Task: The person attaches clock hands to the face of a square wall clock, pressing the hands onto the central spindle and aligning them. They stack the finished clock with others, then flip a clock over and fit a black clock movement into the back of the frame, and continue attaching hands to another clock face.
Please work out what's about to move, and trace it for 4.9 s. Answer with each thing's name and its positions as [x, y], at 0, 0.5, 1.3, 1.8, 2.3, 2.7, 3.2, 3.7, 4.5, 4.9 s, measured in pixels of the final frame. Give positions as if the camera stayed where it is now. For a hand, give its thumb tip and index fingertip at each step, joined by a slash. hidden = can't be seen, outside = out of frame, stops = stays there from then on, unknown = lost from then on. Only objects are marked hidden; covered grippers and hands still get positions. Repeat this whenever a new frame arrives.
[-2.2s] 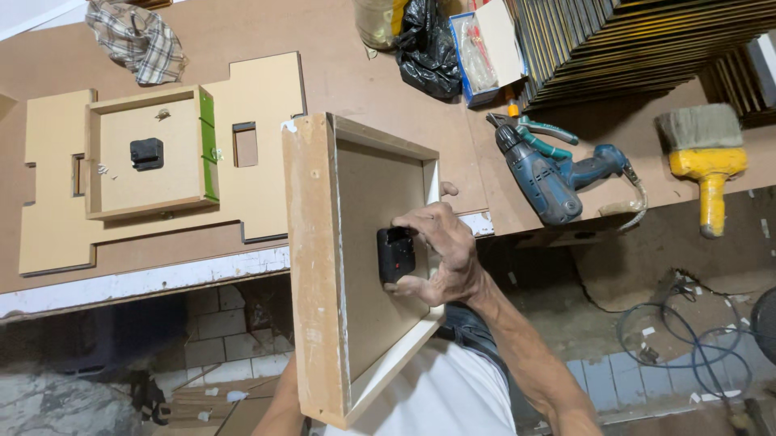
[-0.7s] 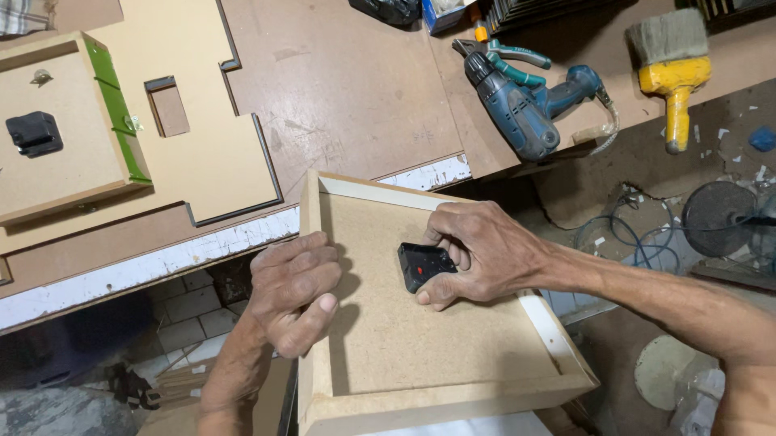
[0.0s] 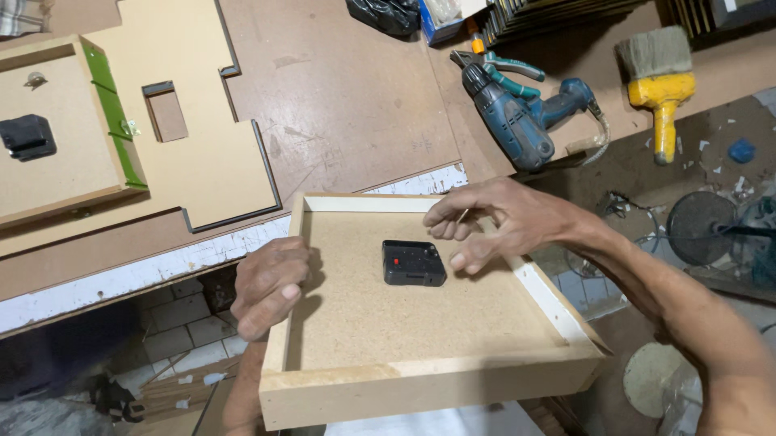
square wooden clock with black face: [418, 303] [422, 321] [399, 219] [381, 202] [361, 206] [372, 185] [365, 153] stops
black clock movement: [412, 263] [415, 287] hidden hidden hidden hidden hidden hidden hidden hidden
left hand: [317, 292]/[293, 289] [318, 317]/[295, 313] [345, 228]/[307, 194] [320, 197]/[311, 173] [322, 215]/[304, 182] [323, 191]/[307, 159] [314, 166]/[286, 143] [312, 169]/[285, 146] [360, 86]/[355, 69] [410, 60]/[417, 31]
right hand: [457, 268]/[430, 221] [446, 323]/[417, 275] [502, 137]/[454, 152] [459, 192]/[441, 167] [455, 180]/[459, 165] [507, 173]/[505, 162] [447, 176]/[443, 156] [438, 169]/[435, 147] [439, 27]/outside [458, 8]/outside

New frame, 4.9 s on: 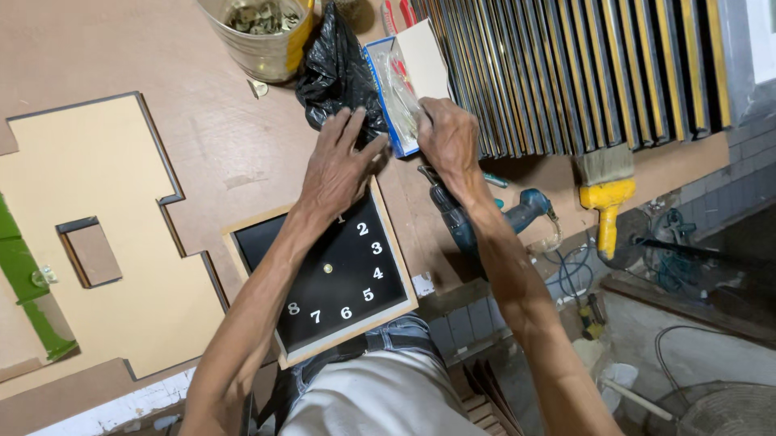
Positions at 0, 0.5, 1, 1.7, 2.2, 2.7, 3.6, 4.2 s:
clear packet of red second hands: hidden [423, 70] [415, 63] [444, 73] [431, 226] stops
clear packet of gold clock hands: hidden hidden hidden [398, 97] [398, 103] [394, 88] [392, 125] [365, 137]
left hand: [373, 162]/[380, 136] [366, 153]/[365, 125] [399, 111]/[398, 80] [408, 109]/[392, 98] [395, 114]/[390, 96] [388, 101]/[387, 73] [360, 95]/[383, 94] [346, 111]/[342, 96]
right hand: [422, 113]/[423, 103] [451, 113]/[449, 105] [414, 122]/[419, 84] [437, 128]/[448, 99] [435, 158]/[431, 146] [399, 108]/[406, 91] [406, 127]/[398, 108] [374, 196]/[381, 130]

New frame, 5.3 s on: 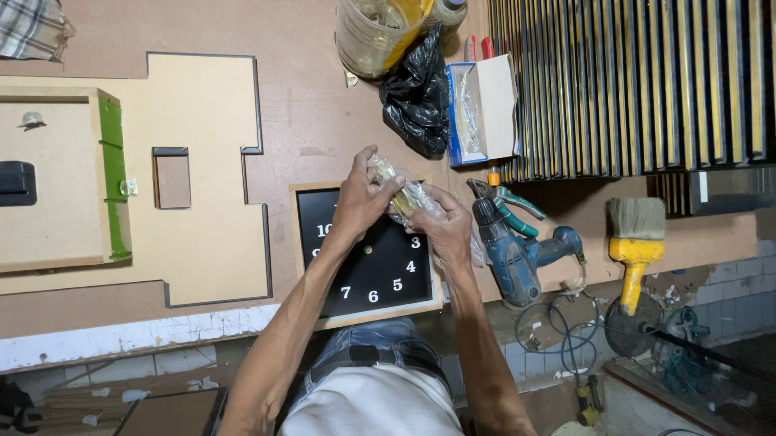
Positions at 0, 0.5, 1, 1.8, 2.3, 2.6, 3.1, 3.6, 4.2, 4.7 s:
clear packet of gold clock hands: [404, 194] [405, 199] [385, 183] [387, 163] [383, 154] [380, 148] stops
crumpled clear plastic bag: [467, 111] [467, 111] [467, 111] [486, 101] [397, 153] [365, 159] [361, 163] [439, 131] [471, 120] [471, 120]
short gold hour hand: hidden hidden hidden hidden hidden hidden hidden [501, 158] [463, 186] [414, 195]
left hand: [399, 181]/[374, 151] [400, 198]/[395, 201] [373, 166]/[375, 163] [388, 130]/[380, 120] [397, 147]/[396, 130] [362, 151]/[362, 134] [356, 157]/[358, 141] [437, 129]/[430, 122] [453, 211]/[447, 194] [408, 204]/[405, 198]
right hand: [410, 214]/[419, 189] [412, 216]/[419, 206] [445, 184]/[448, 174] [491, 132]/[486, 123] [471, 141]/[465, 128] [459, 131]/[461, 128] [479, 126]/[475, 117] [506, 166]/[513, 152] [467, 185]/[478, 168] [434, 189]/[436, 173]

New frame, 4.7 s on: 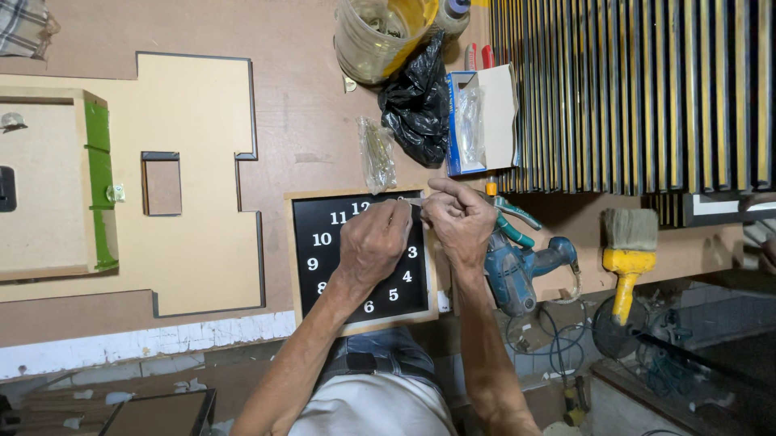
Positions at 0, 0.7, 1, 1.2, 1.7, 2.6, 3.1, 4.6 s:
short gold hour hand: [411, 202] [373, 262] [373, 267] [373, 275] [376, 254] [370, 252] [370, 256] [376, 262]
left hand: [406, 212]/[402, 206] [379, 279]/[384, 281] [373, 281]/[378, 282] [372, 293]/[374, 290] [356, 278]/[356, 270] [367, 268]/[362, 265] [366, 273]/[361, 268] [364, 281]/[363, 272]
right hand: [432, 196]/[433, 180] [404, 274]/[400, 264] [388, 284]/[385, 286] [384, 293]/[382, 295] [384, 271]/[382, 271] [379, 263]/[378, 262] [381, 267]/[379, 265] [378, 276]/[378, 273]

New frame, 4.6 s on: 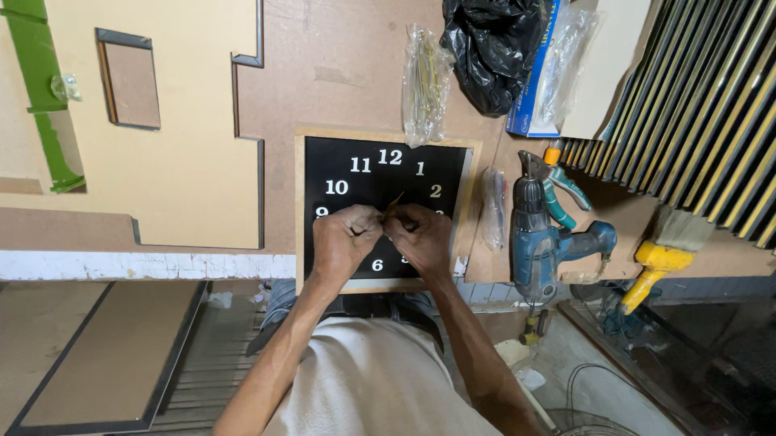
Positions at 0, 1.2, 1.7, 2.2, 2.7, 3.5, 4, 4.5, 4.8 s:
short gold hour hand: [393, 203] [386, 192] [382, 196] [383, 195] stops
left hand: [377, 224]/[376, 213] [377, 207]/[375, 204] [375, 213]/[374, 208] [377, 207]/[375, 203] [378, 209]/[378, 207] [380, 201]/[376, 199] [382, 202]/[379, 199] [382, 201]/[379, 196] [373, 194]/[377, 186]
right hand: [391, 219]/[392, 214] [393, 199]/[393, 204] [387, 201]/[390, 205] [390, 200]/[392, 202] [390, 204]/[389, 205] [391, 197]/[388, 196] [393, 197]/[389, 194] [393, 195]/[389, 194] [396, 202]/[391, 188]

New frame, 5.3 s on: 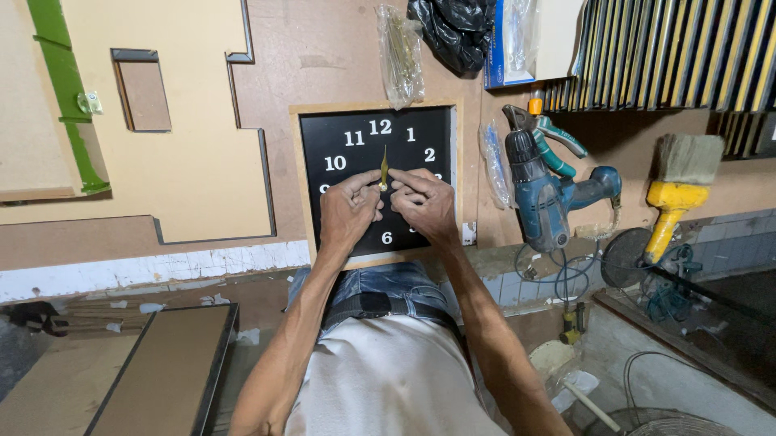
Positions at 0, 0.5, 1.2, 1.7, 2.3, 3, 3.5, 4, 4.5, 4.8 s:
clear packet of red second hands: [495, 166] [495, 166] [501, 157] [506, 163] [515, 173] stops
clear packet of gold clock hands: [400, 57] [400, 57] [400, 57] [395, 54] [385, 37] stops
long gold minute hand: hidden hidden hidden hidden hidden hidden hidden [443, 101] [401, 92] [400, 146]
left hand: [375, 186]/[380, 172] [375, 189]/[379, 174] [376, 178]/[382, 164] [372, 130]/[364, 107] [371, 72]/[363, 44] [384, 75]/[368, 41] [376, 76]/[359, 46] [429, 108]/[426, 97] [414, 115]/[414, 118] [377, 110]/[381, 115]
right hand: [400, 195]/[392, 171] [398, 194]/[389, 171] [490, 176]/[499, 159] [412, 58]/[416, 57] [406, 39]/[400, 38] [393, 47]/[400, 57] [400, 55]/[406, 68] [471, 88]/[472, 104] [429, 130]/[423, 133] [419, 170]/[418, 174]

